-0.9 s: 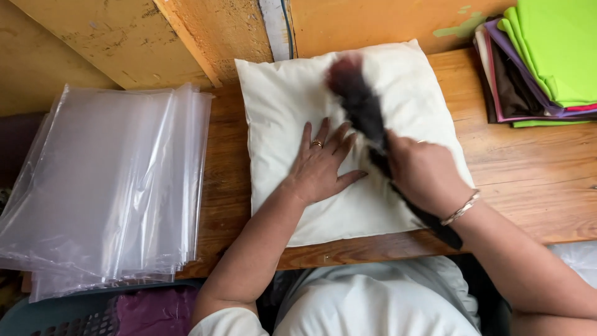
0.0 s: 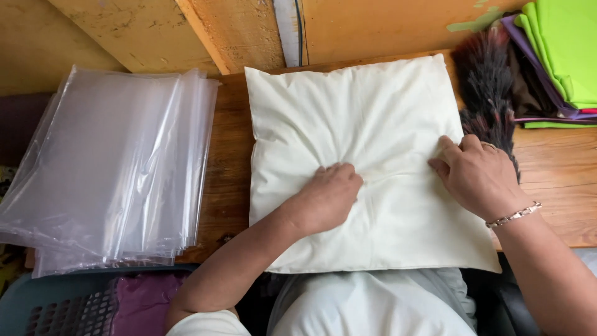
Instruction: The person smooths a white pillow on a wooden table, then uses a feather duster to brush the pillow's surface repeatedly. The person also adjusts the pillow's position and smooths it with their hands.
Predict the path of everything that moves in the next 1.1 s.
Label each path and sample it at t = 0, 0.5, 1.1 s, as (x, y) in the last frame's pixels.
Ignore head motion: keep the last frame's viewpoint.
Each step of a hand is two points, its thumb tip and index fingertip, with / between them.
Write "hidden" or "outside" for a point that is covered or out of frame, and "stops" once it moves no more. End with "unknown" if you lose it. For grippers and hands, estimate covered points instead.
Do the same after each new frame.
left hand: (349, 192)/(351, 196) (360, 141)/(352, 112) (378, 156)/(375, 129)
right hand: (434, 163)/(445, 143) (371, 135)/(380, 103) (372, 143)/(377, 113)

